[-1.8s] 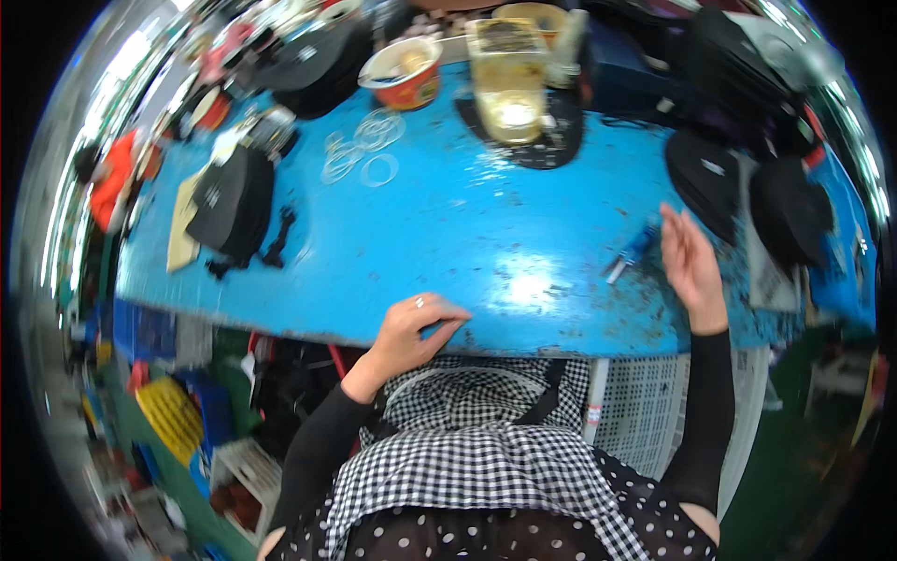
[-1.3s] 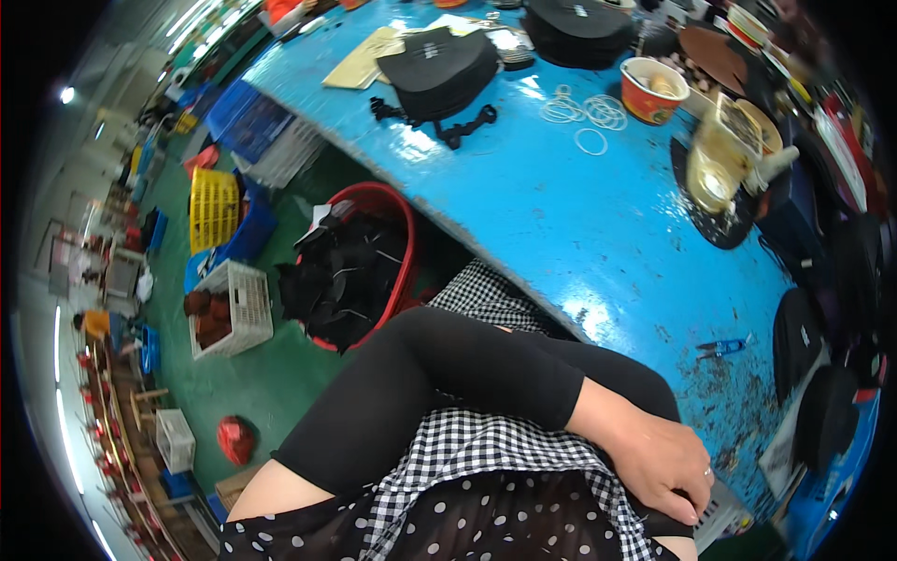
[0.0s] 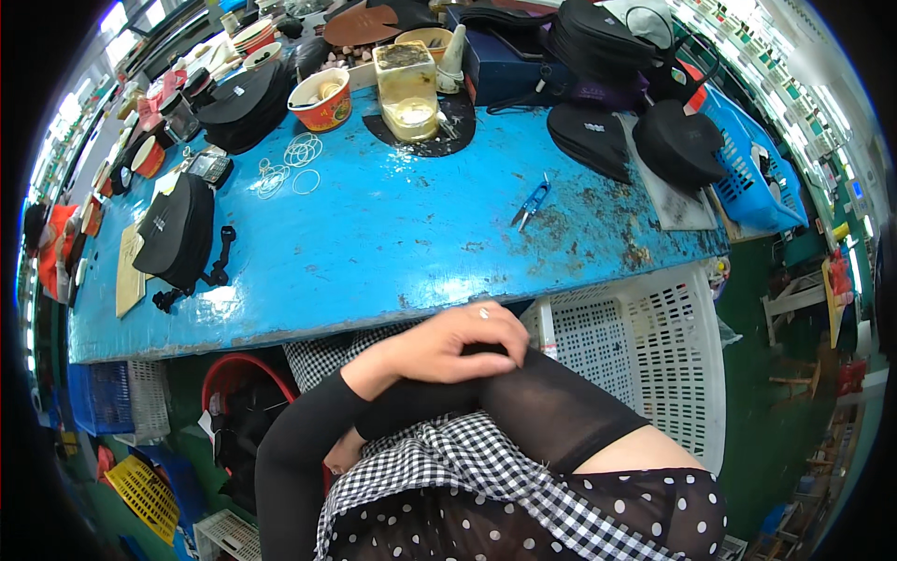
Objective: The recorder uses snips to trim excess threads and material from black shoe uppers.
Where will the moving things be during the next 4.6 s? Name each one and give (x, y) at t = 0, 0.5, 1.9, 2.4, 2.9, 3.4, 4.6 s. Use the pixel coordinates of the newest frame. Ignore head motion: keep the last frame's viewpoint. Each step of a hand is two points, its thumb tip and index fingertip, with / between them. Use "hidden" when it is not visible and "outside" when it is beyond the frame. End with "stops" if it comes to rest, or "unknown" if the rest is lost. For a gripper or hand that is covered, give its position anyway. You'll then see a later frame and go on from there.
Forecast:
left hand: (512, 369)/(521, 365) (499, 377)/(523, 362) (398, 326)/(399, 321) (403, 331)/(403, 326) (403, 336)/(405, 327) (407, 336)/(409, 327) (416, 332)/(415, 325)
right hand: (398, 345)/(384, 336) (400, 370)/(383, 360) (713, 176)/(694, 196) (711, 161)/(696, 176) (700, 157)/(704, 187) (703, 160)/(700, 191) (715, 171)/(703, 168)

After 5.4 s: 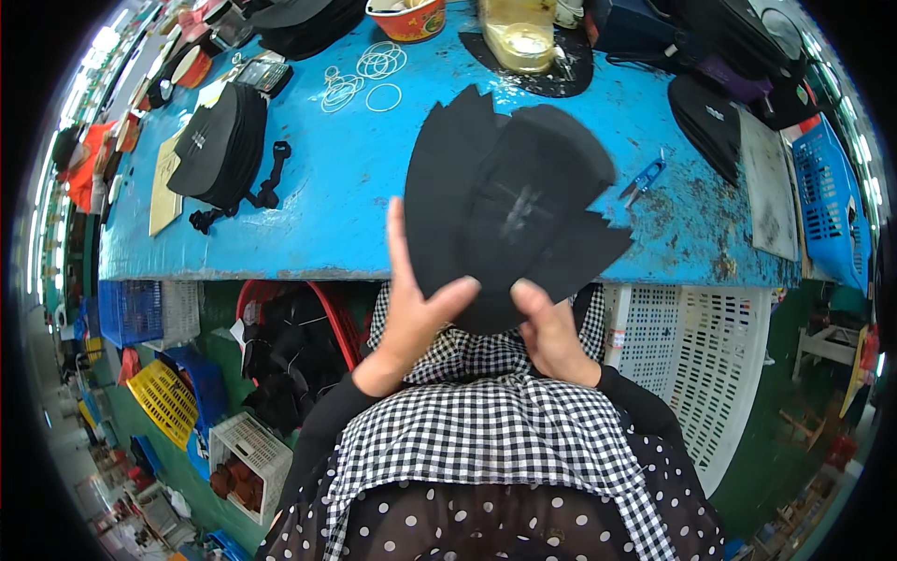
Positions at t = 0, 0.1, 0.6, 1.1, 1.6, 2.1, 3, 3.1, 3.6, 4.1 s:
thick stack of black shoe uppers: (507, 210) (474, 213) (427, 205) (456, 183) stops
long black fabric tape: (264, 194) (264, 194) (264, 194) (264, 194) (238, 202) (243, 294) (320, 362) (332, 358) (426, 296) (455, 289)
black shoe upper: (519, 210) (474, 207) (415, 195) (446, 170) (431, 142) stops
left hand: (475, 287)/(396, 201) (410, 256)/(372, 196) (338, 237)/(322, 196) (422, 162)/(401, 88) (280, 176)/(267, 161) (345, 249)/(352, 241) (193, 378)/(198, 373) (188, 376)/(194, 367) (216, 361)/(227, 367) (263, 351)/(258, 341)
right hand: (518, 284)/(510, 250) (473, 354)/(459, 311) (563, 142)/(542, 135) (548, 239)/(554, 207) (564, 271)/(556, 256) (465, 334)/(437, 285) (561, 341)/(572, 329) (562, 340)/(569, 329) (682, 177)/(654, 172) (668, 242)/(651, 246)

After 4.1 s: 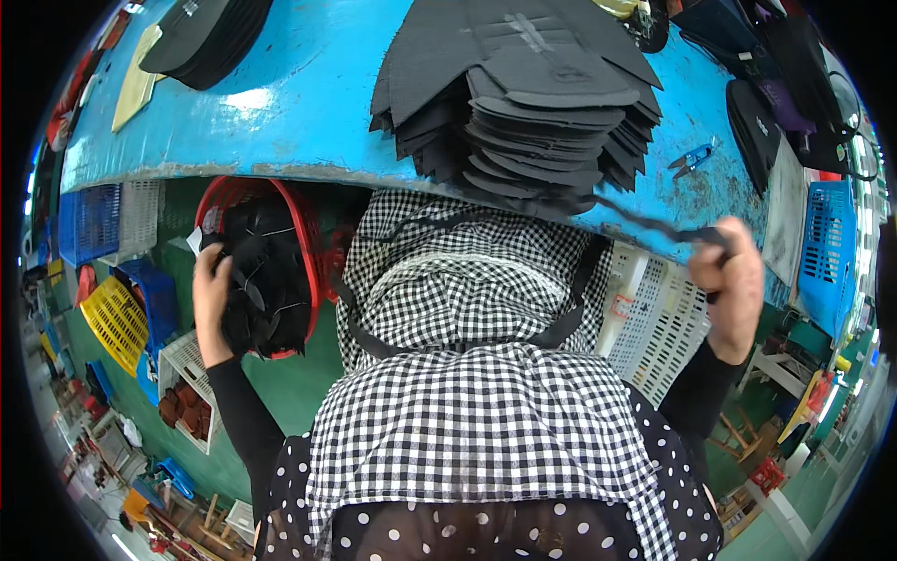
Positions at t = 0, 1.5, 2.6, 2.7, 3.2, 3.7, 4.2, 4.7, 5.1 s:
blue thread snips: (691, 160) (691, 160) (691, 160) (691, 160) (691, 160) (711, 179) (709, 148) (638, 194) (630, 169)
thick stack of black shoe uppers: (519, 98) (512, 97) (521, 112) (530, 115) (537, 161) stops
long black fabric tape: (469, 217) (439, 4) (447, 41) (454, 47) (362, 94) (383, 96) (405, 100) (414, 83) (404, 104)
black shoe upper: (521, 35) (510, 70) (512, 105) (519, 113) (521, 150) stops
left hand: (223, 258)/(218, 246) (435, 19)/(454, 45) (436, 52)/(460, 67) (444, 62)/(465, 77) outside (596, 110)/(572, 101) (603, 125)/(579, 127) (570, 103)/(566, 110) (565, 122)/(544, 109)
right hand: (726, 242)/(702, 236) (616, 51)/(586, 44) (605, 103)/(580, 85) (612, 105)/(580, 92) (677, 173)/(675, 142) (705, 179)/(711, 167) (690, 158)/(699, 140) (621, 208)/(631, 195) (622, 191)/(628, 172)

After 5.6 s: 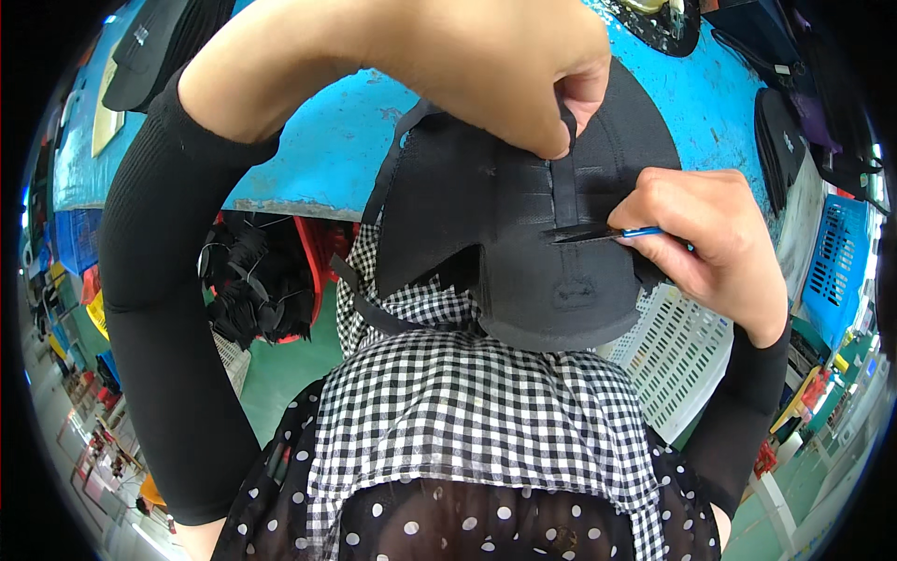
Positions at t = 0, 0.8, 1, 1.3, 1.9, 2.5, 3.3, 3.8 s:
blue thread snips: (628, 233) (579, 215) (472, 226) (659, 215) (795, 223) (638, 225) (635, 153) (646, 153)
long black fabric tape: (388, 165) (365, 181) (366, 109) (280, 138) (376, 200) (369, 213) (416, 110) (376, 184)
black shoe upper: (547, 199) (547, 199) (544, 166) (617, 95) (722, 179) (722, 179) (722, 179) hidden
left hand: (558, 133)/(525, 129) (573, 86)/(555, 87) outside unknown
right hand: (635, 240)/(636, 226) (625, 215)/(587, 165) (551, 217)/(540, 149) (646, 99)/(638, 44) (787, 226)/(778, 216) (622, 236)/(635, 220) (609, 153)/(635, 144) (615, 146)/(644, 144)

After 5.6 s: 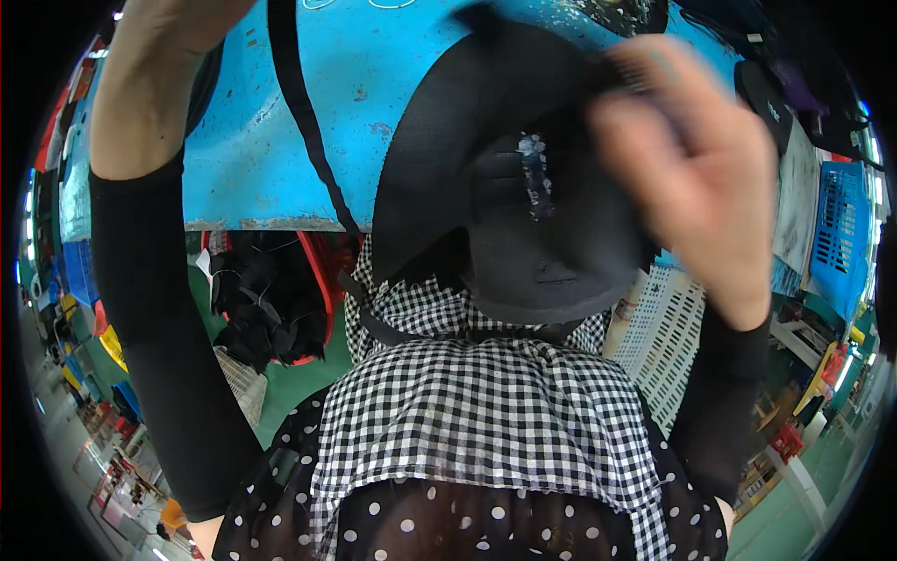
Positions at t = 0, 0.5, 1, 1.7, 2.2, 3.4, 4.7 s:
blue thread snips: hidden (775, 259) (604, 229) (642, 190) (644, 152) (715, 141) hidden
long black fabric tape: hidden (413, 156) (390, 185) (396, 152) (395, 153) (423, 257) hidden
black shoe upper: (575, 119) (709, 155) (709, 155) (709, 155) (709, 155) (685, 159) (681, 160)
right hand: (638, 152)/(631, 88) (782, 241)/(764, 222) (609, 236)/(622, 223) (625, 201)/(647, 175) (630, 161)/(652, 149) (717, 145)/(722, 132) (690, 103)/(688, 77)

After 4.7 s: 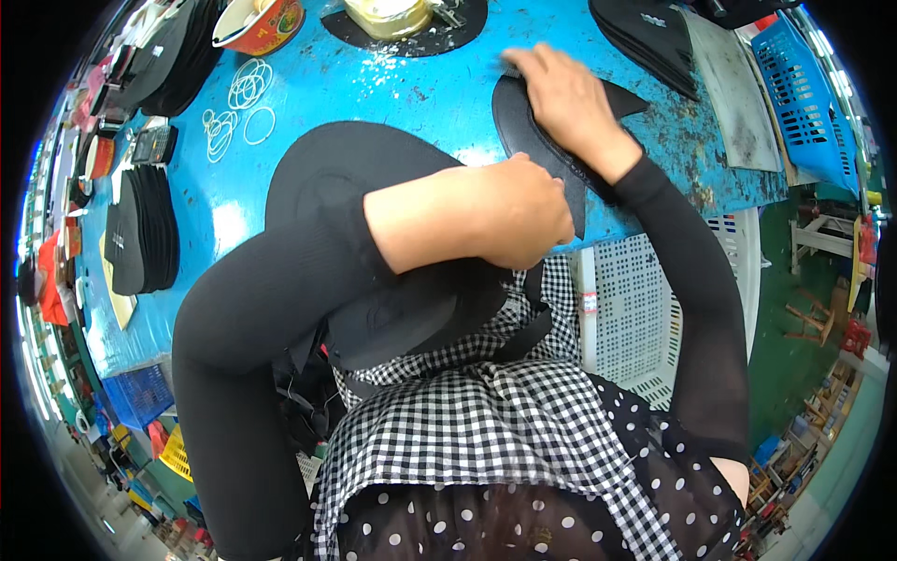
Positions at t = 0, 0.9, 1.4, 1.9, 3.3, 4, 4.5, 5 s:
blue thread snips: hidden (353, 263) (362, 208) (706, 158) (452, 221) (411, 174) (348, 286) hidden
long black fabric tape: hidden (220, 269) (226, 260) (258, 257) (270, 269) (277, 263) (245, 250) (234, 267)
black shoe upper: (554, 133) (526, 150) (526, 150) hidden hidden hidden hidden hidden
black shoe upper: (378, 227) (378, 227) (354, 218) (516, 122) stops
black shoe upper: hidden hidden hidden (378, 240) (378, 240) (378, 240) (378, 240) (653, 105)
left hand: (521, 240)/(525, 238) (159, 106)/(176, 101) (218, 124)/(225, 117) (345, 193)/(329, 194) (349, 215)/(337, 185) (342, 191)/(349, 187) (287, 98)/(313, 102) (316, 196)/(333, 189)
right hand: (535, 74)/(518, 52) (390, 248)/(387, 229) (350, 202)/(346, 186) (704, 147)/(693, 140) (454, 242)/(443, 220) (417, 175)/(422, 149) (395, 269)/(373, 236) (684, 123)/(679, 93)

